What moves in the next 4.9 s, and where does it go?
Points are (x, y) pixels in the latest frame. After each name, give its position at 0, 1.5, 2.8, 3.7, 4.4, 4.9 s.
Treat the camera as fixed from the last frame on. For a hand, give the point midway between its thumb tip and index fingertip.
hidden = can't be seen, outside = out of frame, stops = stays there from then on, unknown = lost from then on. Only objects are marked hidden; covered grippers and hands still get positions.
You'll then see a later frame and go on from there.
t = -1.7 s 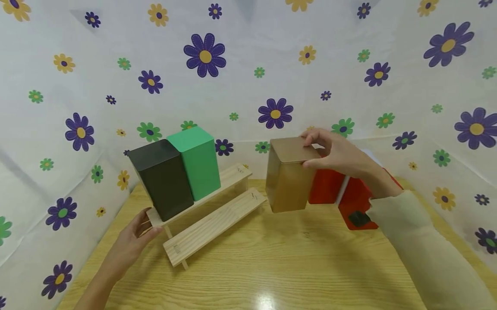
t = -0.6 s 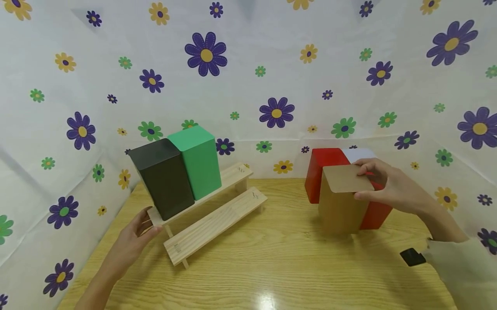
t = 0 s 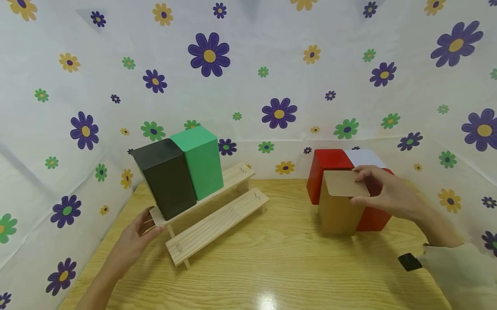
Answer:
right hand: (353, 192) (351, 189) (302, 163) (240, 149) (214, 132) (204, 134)

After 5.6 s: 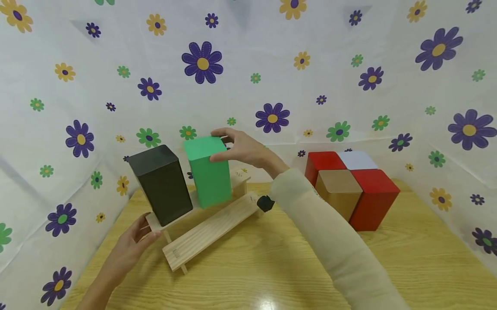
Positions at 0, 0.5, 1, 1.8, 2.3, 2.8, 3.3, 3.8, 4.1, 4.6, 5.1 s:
green rectangular tin: (209, 171) (249, 169) (287, 164) (295, 173) (292, 179) (297, 179) stops
right hand: (214, 146) (253, 146) (289, 142) (295, 156) (291, 164) (299, 163) (300, 162) (301, 162) (301, 159) (297, 146) (255, 153)

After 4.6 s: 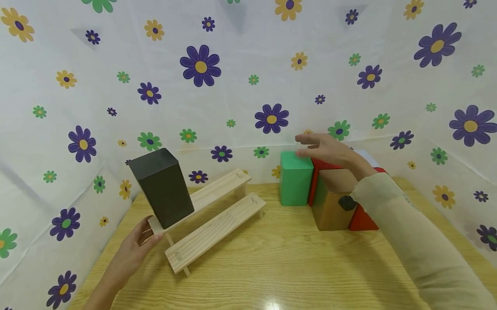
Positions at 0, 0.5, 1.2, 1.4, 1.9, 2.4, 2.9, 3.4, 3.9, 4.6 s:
black rectangular tin: (162, 187) (162, 187) (162, 187) (162, 187) (162, 187) (171, 188) (205, 183) (265, 176) (291, 188) (303, 199)
right hand: (296, 146) (254, 154) (191, 157) (180, 156) (166, 160) (174, 161) (210, 156) (269, 149) (295, 164) (303, 180)

